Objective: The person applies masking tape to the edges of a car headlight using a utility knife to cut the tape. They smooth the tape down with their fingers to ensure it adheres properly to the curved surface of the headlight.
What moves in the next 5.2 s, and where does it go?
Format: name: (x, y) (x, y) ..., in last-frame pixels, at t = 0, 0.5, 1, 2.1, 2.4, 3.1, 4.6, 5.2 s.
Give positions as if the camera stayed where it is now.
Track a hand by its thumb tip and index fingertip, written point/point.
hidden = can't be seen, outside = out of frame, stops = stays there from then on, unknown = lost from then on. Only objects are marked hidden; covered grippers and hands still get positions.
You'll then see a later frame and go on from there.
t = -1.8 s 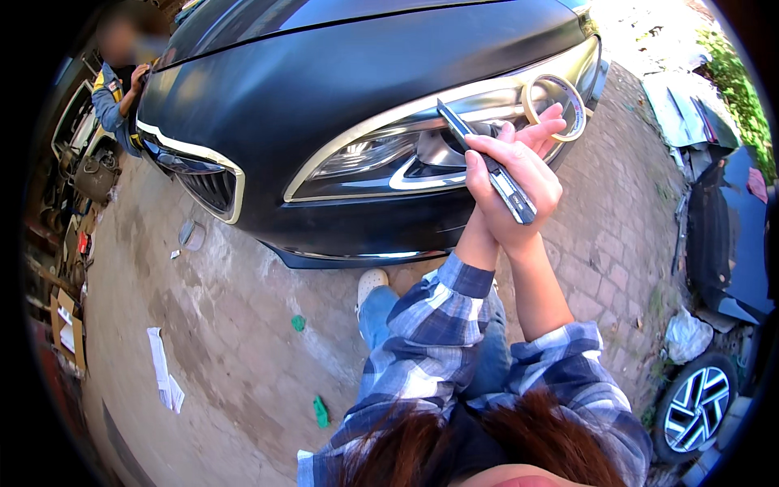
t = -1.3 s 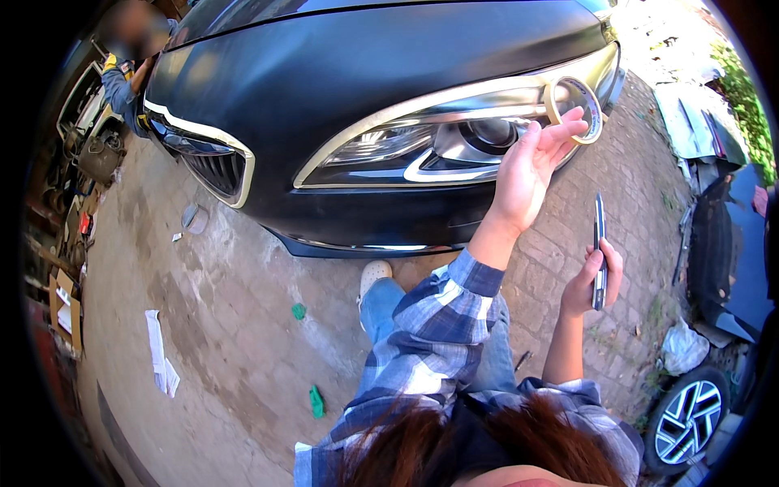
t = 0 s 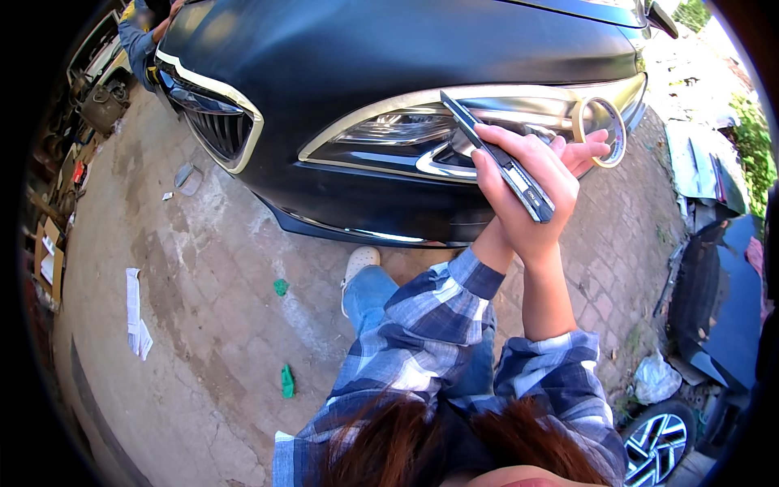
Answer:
utility knife: (500, 159) (497, 153) (504, 153) (527, 152) (535, 153) (551, 297) (500, 313) (500, 313)
roll of masking tape: (599, 131) (599, 132) (600, 132) (597, 131) (596, 131) hidden (597, 114) (598, 103)
right hand: (479, 154)/(487, 126) (475, 150)/(483, 121) (486, 146)/(495, 121) (507, 144)/(518, 122) (518, 142)/(529, 123) (548, 296)/(553, 289) (596, 115)/(607, 116) (602, 115)/(599, 92)

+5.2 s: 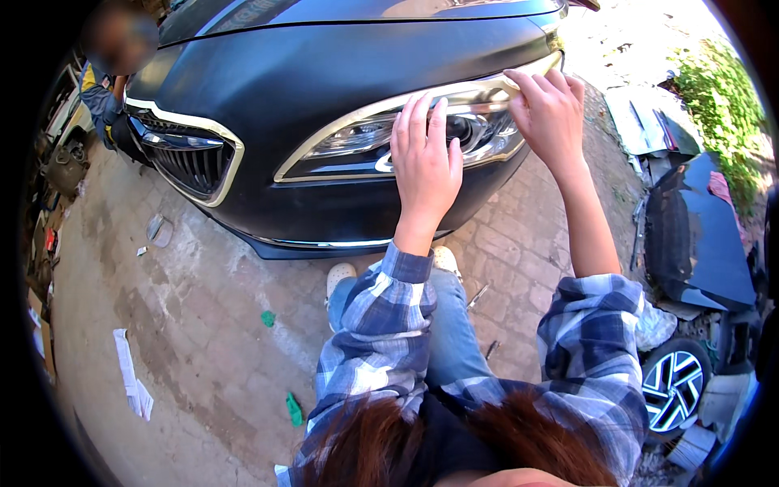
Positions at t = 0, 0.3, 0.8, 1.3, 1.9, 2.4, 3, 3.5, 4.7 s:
roll of masking tape: (514, 85) (506, 83) hidden hidden hidden hidden hidden (568, 164) (524, 282)
left hand: (454, 142)/(444, 102) (454, 142)/(446, 103) (451, 137)/(443, 99) (439, 126)/(453, 96) (453, 121)/(466, 92) (465, 120)/(479, 88) (459, 118)/(479, 89) (499, 166)/(523, 138) (502, 253)/(502, 242)
right hand: (519, 94)/(513, 76) (500, 88)/(496, 75) (496, 86)/(500, 87) (488, 82)/(495, 85) (484, 78)/(490, 75) (484, 78)/(489, 76) (485, 98)/(495, 93) (573, 145)/(569, 139) (542, 275)/(557, 259)

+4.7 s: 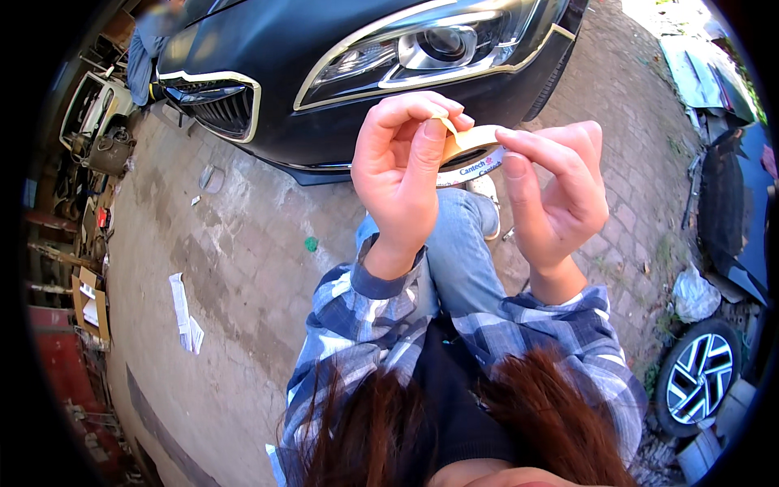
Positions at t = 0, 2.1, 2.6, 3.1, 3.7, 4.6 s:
roll of masking tape: (469, 156) (395, 166) (371, 181) (419, 132) (485, 124) (485, 125)
left hand: (436, 124)/(434, 113) (381, 132)/(375, 130) (360, 163)/(354, 163) (386, 102)/(385, 104) (477, 84)/(472, 80) (487, 131)/(466, 84)

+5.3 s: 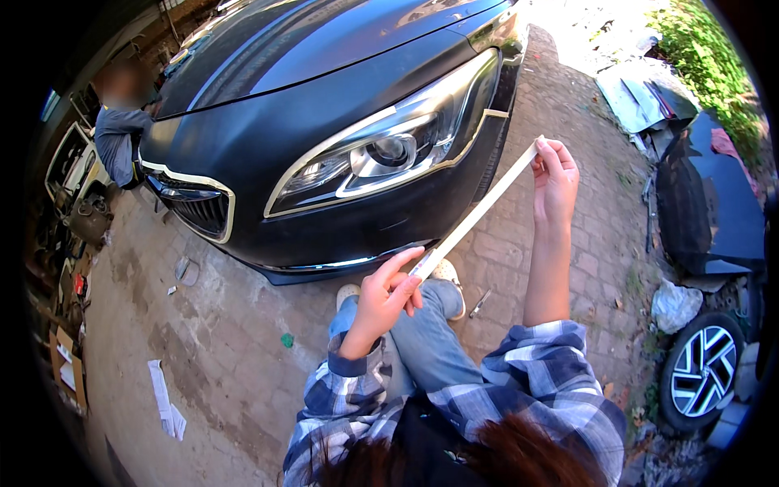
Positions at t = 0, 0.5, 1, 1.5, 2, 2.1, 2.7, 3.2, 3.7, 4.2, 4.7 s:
roll of masking tape: (414, 275) (391, 268) (372, 292) (369, 288) (383, 335) (387, 339) stops
strip of masking tape: (482, 205) (466, 202) (438, 267) (425, 311) (451, 268) (458, 249) (445, 211) (465, 194) (484, 193) (479, 179) (462, 173)
left hand: (417, 275)/(418, 247) (394, 261)/(395, 258) (368, 288)/(371, 285) (345, 276)/(350, 276) (404, 350)/(398, 332) (410, 354)/(404, 339) (429, 278)/(428, 262) (424, 265)/(423, 244) (448, 259)/(436, 241) (406, 240)/(397, 223) (373, 216)/(363, 208)
right hand: (538, 140)/(535, 142) (531, 145)/(528, 148) (512, 244)/(508, 236) (526, 305)/(527, 303) (520, 194)/(512, 186) (521, 175)/(511, 166) (504, 145)/(496, 132) (529, 136)/(523, 122) (553, 141)/(548, 126) (562, 122)/(556, 112) (566, 133)/(557, 125)

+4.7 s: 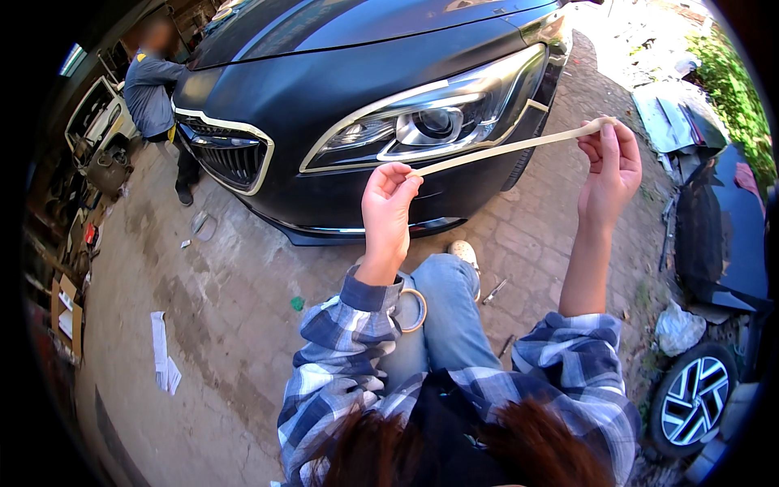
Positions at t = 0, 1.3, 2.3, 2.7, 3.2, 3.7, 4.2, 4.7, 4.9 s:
strip of masking tape: (509, 147) (436, 181) (440, 160) (409, 180) (430, 179) (446, 173) (487, 98) (483, 74) (482, 75)
left hand: (416, 177)/(407, 168) (350, 215)/(344, 198) (368, 219)/(364, 196) (397, 227)/(389, 199) (410, 221)/(419, 214) (399, 200)/(399, 196) (414, 125)/(418, 119) (429, 97)/(430, 94) (430, 96)/(428, 94)
right hand: (606, 126)/(599, 118) (482, 129)/(482, 124) (472, 173)/(511, 140) (426, 205)/(454, 166) (431, 199)/(466, 164) (470, 177)/(487, 152) (552, 79)/(549, 81) (532, 51)/(532, 56) (532, 51)/(532, 56)

